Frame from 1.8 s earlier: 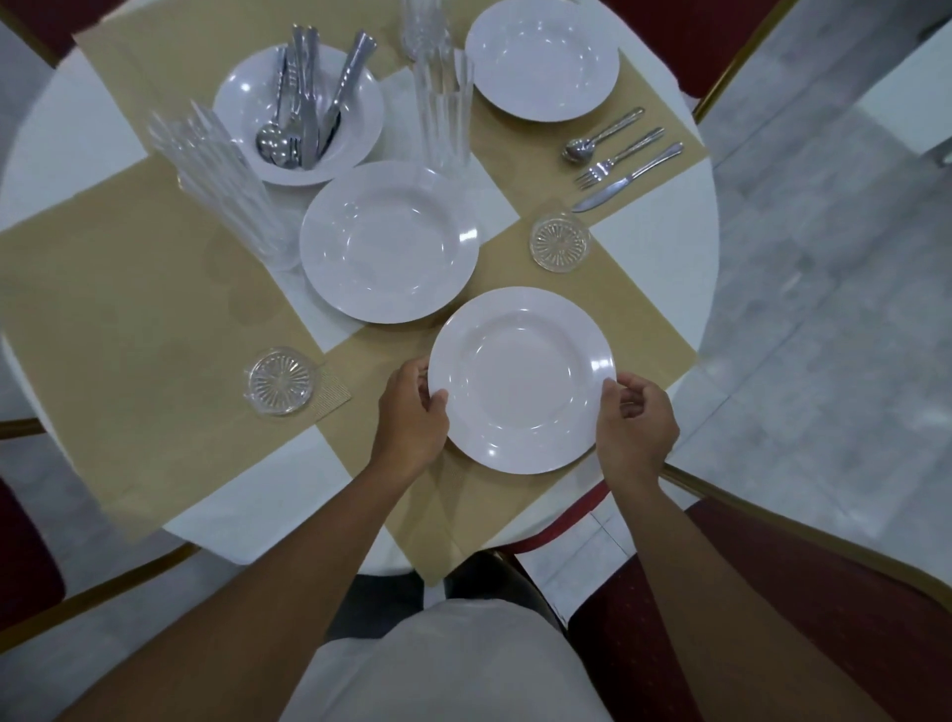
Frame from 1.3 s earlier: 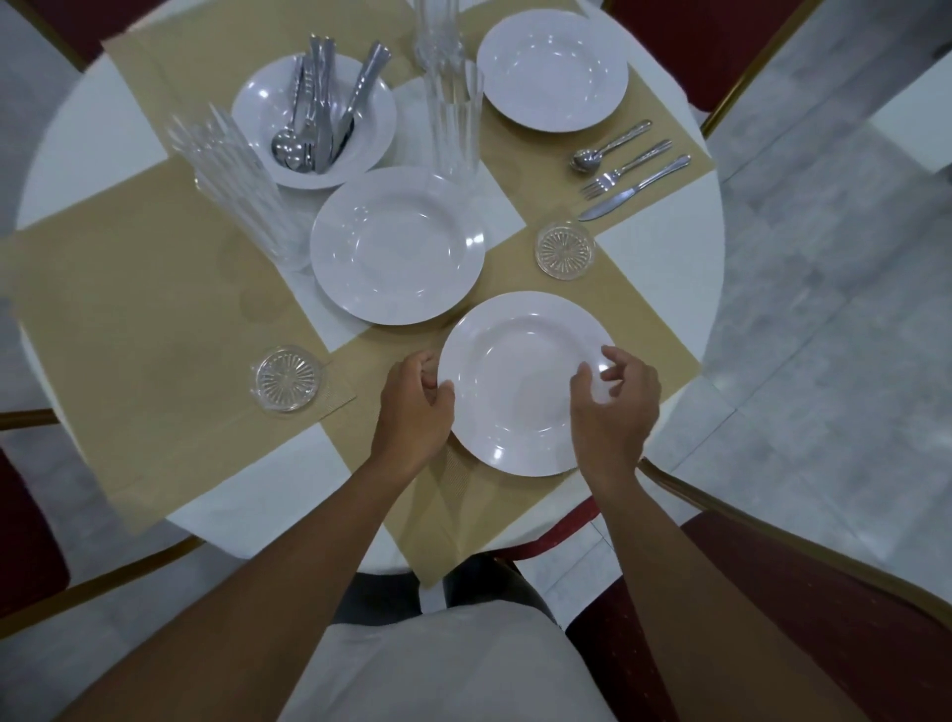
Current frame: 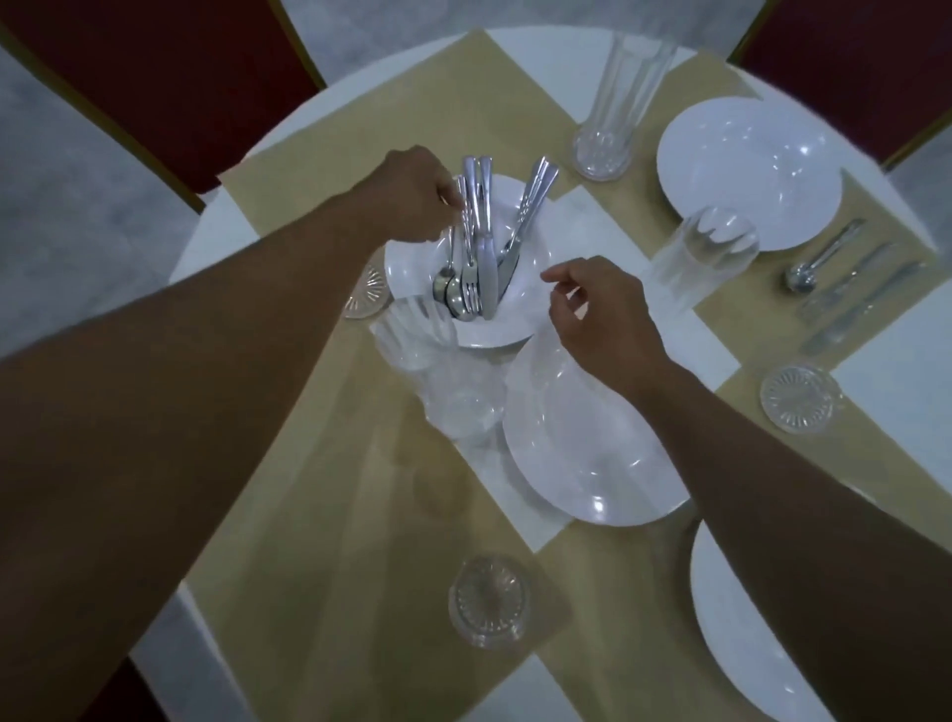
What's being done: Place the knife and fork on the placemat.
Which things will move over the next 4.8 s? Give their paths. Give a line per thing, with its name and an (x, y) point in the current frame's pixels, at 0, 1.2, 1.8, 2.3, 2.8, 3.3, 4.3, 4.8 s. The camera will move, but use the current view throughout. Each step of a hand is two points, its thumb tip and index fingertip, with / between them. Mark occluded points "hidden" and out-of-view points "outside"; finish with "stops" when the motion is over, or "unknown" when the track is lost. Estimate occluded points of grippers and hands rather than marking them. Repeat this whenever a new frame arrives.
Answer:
silver table knife: hidden (502, 246) (508, 233) (594, 312) (627, 558) (604, 646) (598, 659) (595, 662)
silver fork: (469, 253) (471, 265) (446, 252) (331, 270) (421, 604) outside outside (651, 701)
left hand: (449, 214)/(455, 215) (459, 230)/(462, 223) (449, 228)/(450, 229) (317, 310)/(312, 301) (435, 640)/(464, 639) outside outside outside
right hand: (559, 294)/(546, 278) (504, 211)/(502, 222) (542, 203)/(528, 211) (605, 377)/(606, 364) (714, 695)/(695, 674) outside outside outside/(754, 696)

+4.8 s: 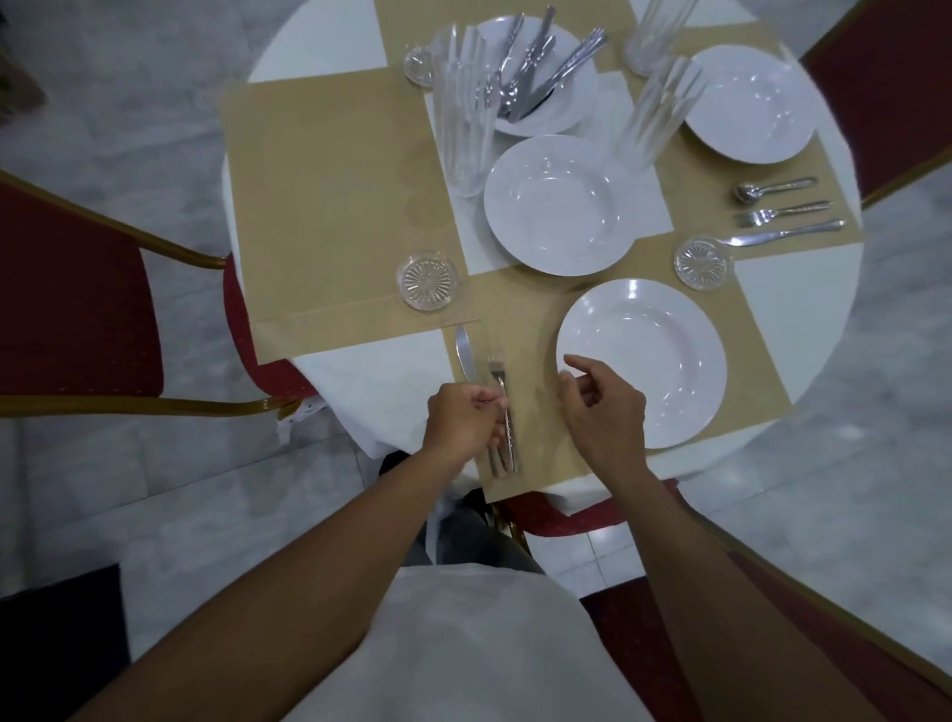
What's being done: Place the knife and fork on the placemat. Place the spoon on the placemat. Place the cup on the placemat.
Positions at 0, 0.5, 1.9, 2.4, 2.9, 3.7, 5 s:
silver spoon: (504, 55) (504, 55) (504, 55) (503, 56) outside (546, 373) (536, 395)
left hand: (504, 401)/(503, 401) (502, 396)/(503, 404) (434, 165)/(426, 109) (433, 161)/(424, 104) (433, 165)/(425, 110) (472, 396)/(458, 362) (536, 319)/(539, 306)
right hand: (569, 375)/(568, 357) (573, 371)/(574, 352) (534, 75)/(524, 60) (511, 68)/(503, 68) (537, 16)/(539, 25) (540, 369)/(541, 369) (620, 275)/(618, 271)

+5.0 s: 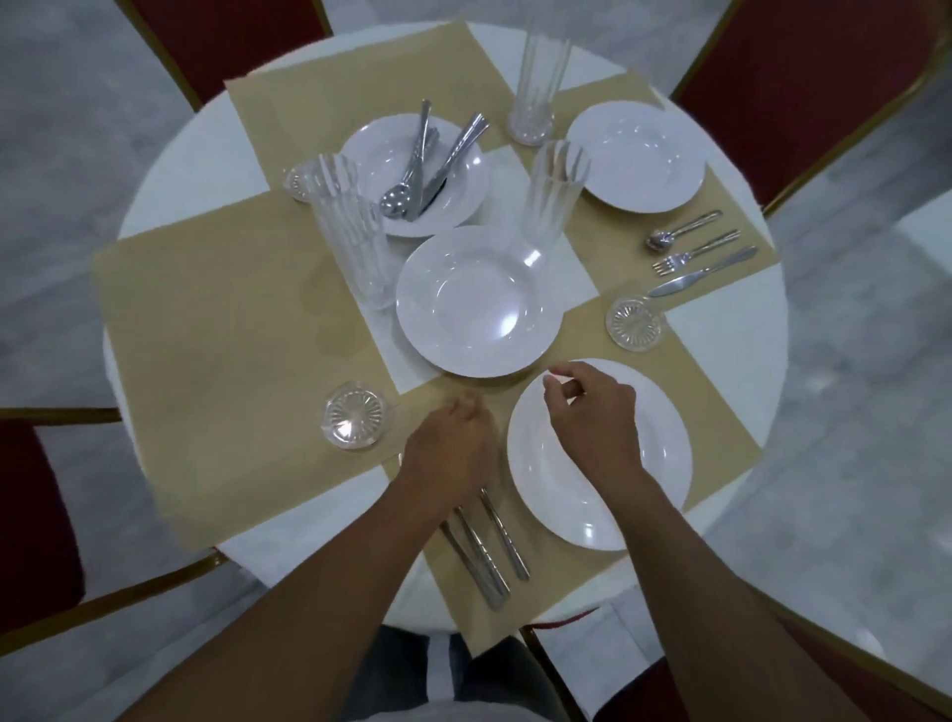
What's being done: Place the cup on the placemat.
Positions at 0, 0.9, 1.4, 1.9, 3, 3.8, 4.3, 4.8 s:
silver table knife: (461, 554) (461, 554) (461, 554) (461, 554) (461, 554) (461, 554) (461, 554) (444, 516)
silver fork: (476, 543) (476, 543) (476, 543) (476, 543) (476, 543) (476, 543) (462, 513) (469, 542)
tall clear glass: (552, 195) (588, 178) (686, 269) (669, 291) stops
left hand: (478, 437)/(480, 416) (476, 420)/(477, 406) (473, 429)/(478, 425) (481, 427)/(484, 431) (527, 449)/(520, 428) (466, 472)/(462, 432) (471, 572)/(433, 518) (472, 574)/(434, 518)
right hand: (552, 377)/(550, 369) (568, 183)/(617, 162) (662, 267)/(713, 250) (645, 290)/(693, 276) (684, 441)/(689, 420) (638, 467)/(634, 447) (487, 567)/(484, 555) (486, 568)/(484, 549)

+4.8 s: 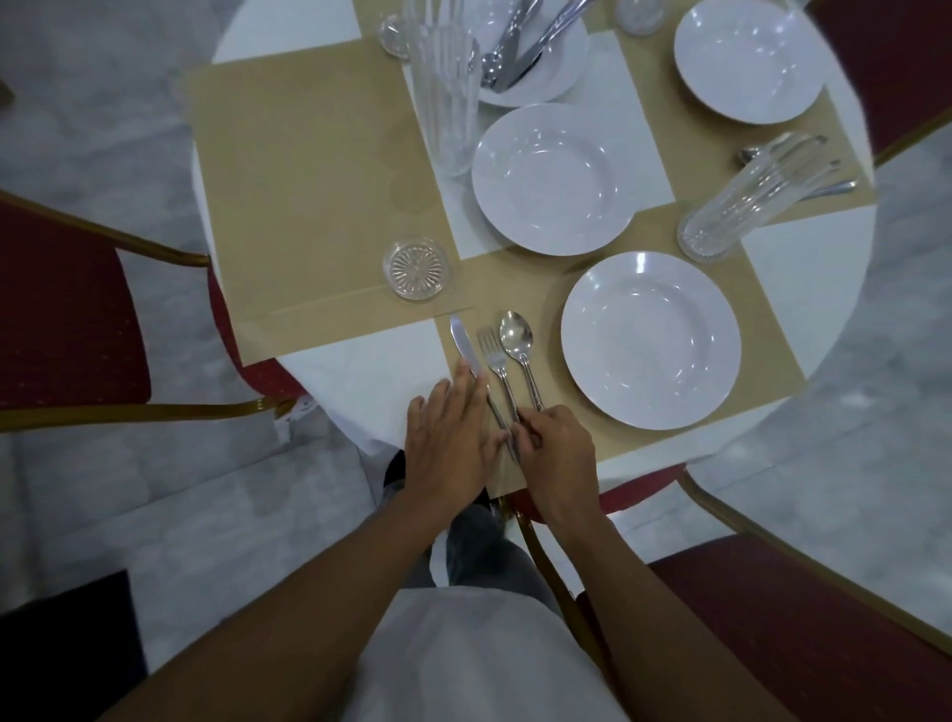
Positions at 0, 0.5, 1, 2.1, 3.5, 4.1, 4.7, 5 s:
left hand: (505, 425)/(477, 372) (505, 425)/(478, 371) (480, 420)/(461, 364) (481, 423)/(461, 363) (482, 425)/(461, 363) (481, 423)/(461, 361) (455, 410)/(450, 363) (414, 401)/(403, 352)
right hand: (518, 425)/(518, 410) (521, 424)/(524, 409) (561, 401)/(560, 399) (553, 416)/(554, 407) (554, 427)/(558, 416) (553, 427)/(559, 417) (509, 427)/(508, 421) (447, 421)/(438, 390)

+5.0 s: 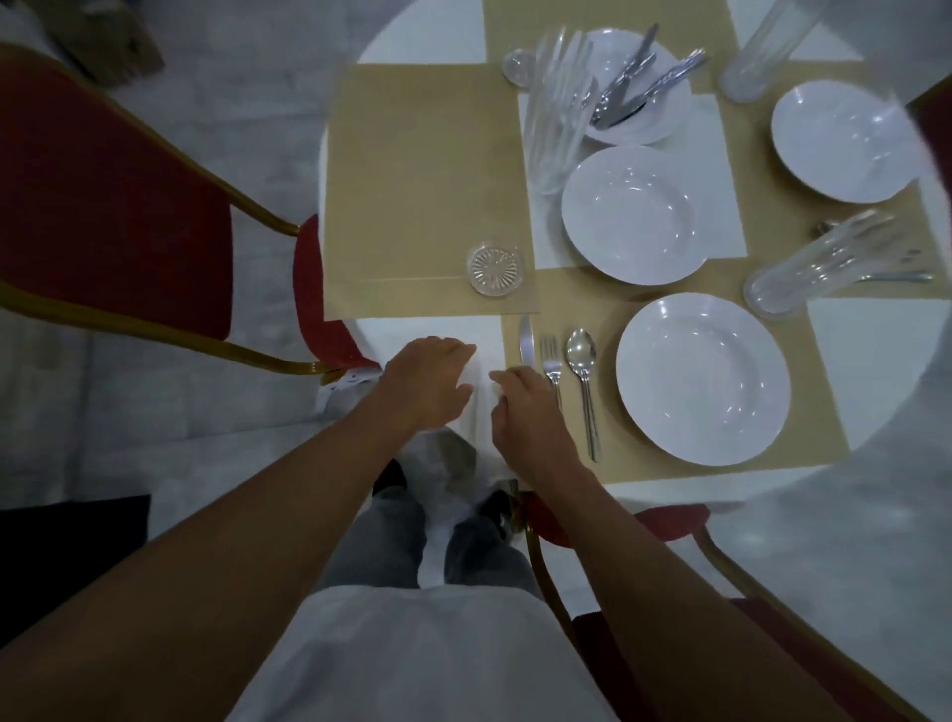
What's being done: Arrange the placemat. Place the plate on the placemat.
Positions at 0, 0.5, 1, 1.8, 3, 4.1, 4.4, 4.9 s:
left hand: (473, 382)/(471, 337) (363, 343)/(369, 293) (251, 298)/(268, 249) (247, 171)/(290, 148) (291, 86)/(340, 88) (490, 15)/(500, 43) (598, 24)/(603, 44) (684, 132)/(708, 153)
right hand: (498, 408)/(495, 379) (393, 353)/(402, 316) (297, 289)/(314, 259) (294, 194)/(336, 177) (298, 136)/(337, 145) (439, 139)/(467, 155) (489, 171)/(520, 183) (579, 208)/(576, 247)

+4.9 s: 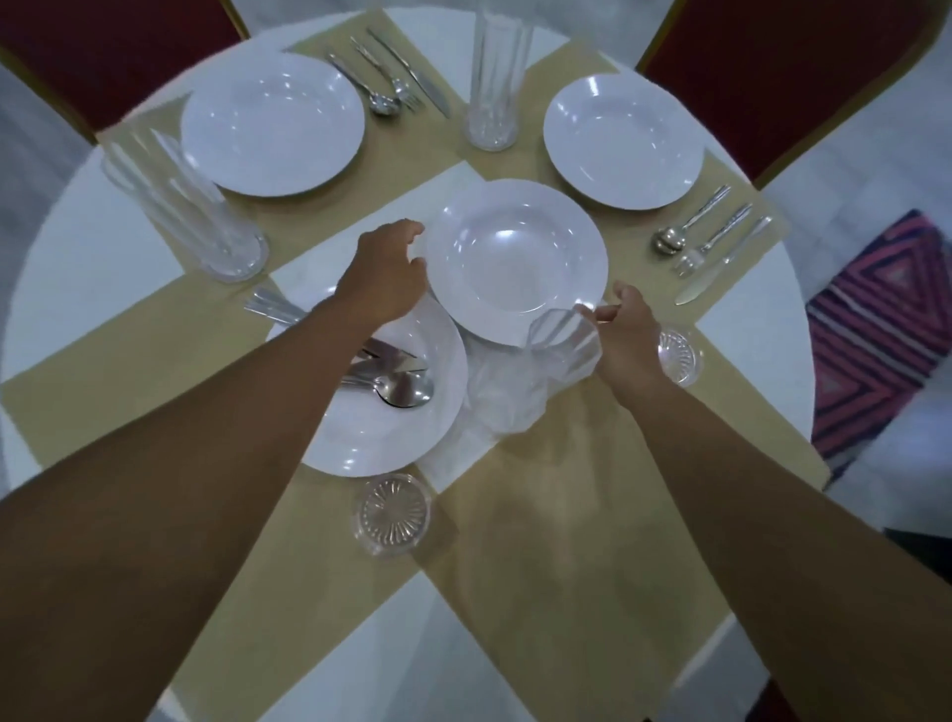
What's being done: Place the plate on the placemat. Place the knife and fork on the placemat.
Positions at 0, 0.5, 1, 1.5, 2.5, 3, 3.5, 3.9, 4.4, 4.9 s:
white plate: (515, 262) (536, 233) (730, 227) (734, 496) (672, 515) stops
silver table knife: (384, 362) (384, 362) (384, 362) (384, 362) (384, 362) (384, 362) (384, 362) (348, 368) (337, 333) (229, 382)
left hand: (419, 258)/(419, 227) (443, 237)/(444, 203) (643, 199)/(632, 183) (634, 507)/(642, 501) (574, 532)/(570, 512) (550, 533)/(545, 493) (338, 437)/(353, 419) (337, 357)/(342, 355) (314, 323)/(316, 332) (216, 387)/(226, 396)
right hand: (583, 309)/(610, 293) (603, 298)/(622, 279) (778, 342)/(818, 318) (855, 542)/(840, 527) (786, 539)/(780, 518) (750, 540)/(749, 509) (506, 550)/(482, 540) (412, 486)/(392, 472) (397, 452)/(378, 439) (321, 367)/(311, 368)

